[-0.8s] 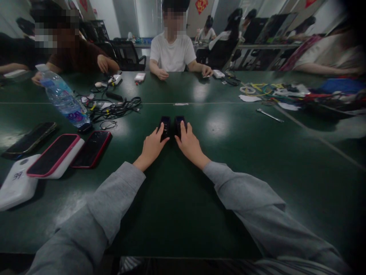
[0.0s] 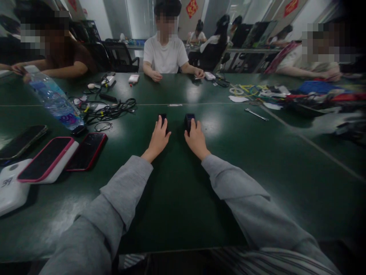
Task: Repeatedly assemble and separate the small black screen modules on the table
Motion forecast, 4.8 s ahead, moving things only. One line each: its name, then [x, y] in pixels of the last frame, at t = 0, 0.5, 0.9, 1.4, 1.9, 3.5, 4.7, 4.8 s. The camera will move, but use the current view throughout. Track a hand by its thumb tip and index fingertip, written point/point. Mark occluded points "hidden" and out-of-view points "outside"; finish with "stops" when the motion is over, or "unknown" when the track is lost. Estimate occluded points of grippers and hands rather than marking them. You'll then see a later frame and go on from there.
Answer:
black module casing: [163, 123] [141, 117] [147, 123] stops
black module casing: [190, 124] [183, 115] [177, 122] [175, 123] [176, 122] [173, 124] stops
left hand: [171, 133]/[169, 118] [153, 127]/[147, 111] [154, 132]/[152, 118] [152, 130]/[151, 119] [146, 127]/[146, 118] stops
right hand: [187, 131]/[193, 119] [181, 128]/[187, 111] [174, 130]/[179, 118] [171, 131]/[170, 120] [166, 135]/[162, 126] [171, 133]/[170, 121] [189, 128]/[192, 119] [188, 127]/[192, 119]

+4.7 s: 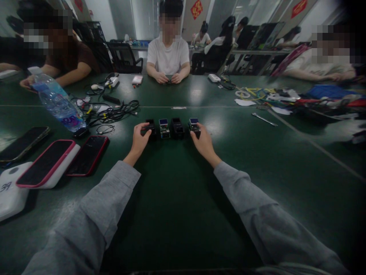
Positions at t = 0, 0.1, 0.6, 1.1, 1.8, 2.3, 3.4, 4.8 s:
left hand: [150, 131]/[149, 124] [149, 131]/[149, 124] [150, 130]/[149, 123] [164, 139]/[164, 129] [162, 139]/[165, 131] [156, 134]/[157, 128] [165, 141]/[166, 131] [163, 139]/[166, 131]

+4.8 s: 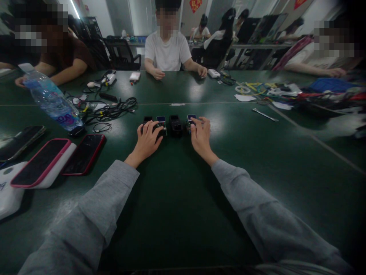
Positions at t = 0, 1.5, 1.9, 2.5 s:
circuit board with small screen: [192, 124] [193, 126] [284, 166] outside
left hand: [160, 137]/[163, 128] [160, 136]/[162, 128] [142, 126]/[145, 124] [141, 127]/[142, 124]
right hand: [192, 125]/[191, 119] [194, 134]/[194, 124] [285, 175]/[292, 158] unknown

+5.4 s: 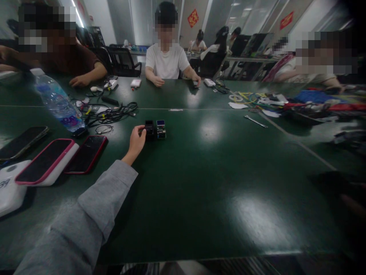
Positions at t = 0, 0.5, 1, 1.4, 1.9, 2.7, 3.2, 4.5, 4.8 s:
black module casing: hidden [176, 153] [152, 163] stops
circuit board with small screen: [161, 129] [161, 129] [161, 129] [162, 129] [165, 130] [165, 131] [165, 131] [170, 135] [171, 135]
left hand: [145, 130]/[144, 127] [144, 130]/[144, 127] [147, 130]/[145, 127] [149, 130]/[149, 128] [150, 131]/[150, 128] stops

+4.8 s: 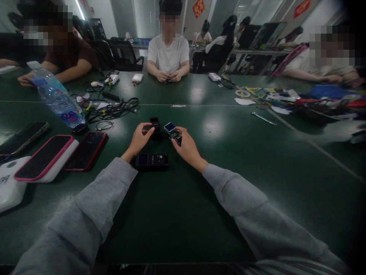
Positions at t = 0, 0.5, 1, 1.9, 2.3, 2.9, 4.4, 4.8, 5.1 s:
black module casing: [152, 161] [152, 161] [152, 161] [152, 161] [152, 161] [152, 161] [149, 143] [149, 142] [152, 141]
circuit board with small screen: [173, 132] [173, 133] [173, 133] [278, 167] outside outside outside hidden hidden
left hand: [153, 129]/[151, 125] [153, 129]/[151, 125] [154, 129]/[151, 125] [154, 129]/[152, 125] [146, 127]/[151, 127] [146, 176]/[154, 148] [143, 148]/[145, 137] [144, 149]/[145, 137] [154, 152]/[149, 132]

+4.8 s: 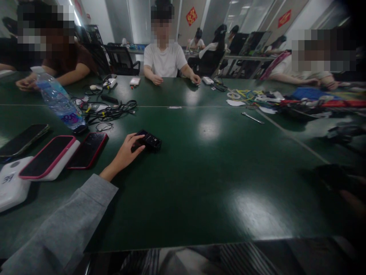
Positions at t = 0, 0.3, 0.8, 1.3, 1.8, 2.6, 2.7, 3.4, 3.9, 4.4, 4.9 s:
black module casing: hidden hidden [174, 137] [171, 135] [172, 135] [172, 132] [173, 132] [183, 128] [183, 130] stops
black module casing: [148, 141] [151, 140] [162, 135] [160, 134] [161, 133] [159, 133] [159, 130] [151, 128] [153, 131] stops
left hand: [143, 147]/[144, 136] [153, 150]/[148, 131] [168, 148]/[163, 124] [169, 146]/[161, 125] [169, 146]/[161, 125] [165, 146]/[158, 120] [164, 144]/[158, 120] [149, 135]/[145, 121] [148, 137]/[148, 124] stops

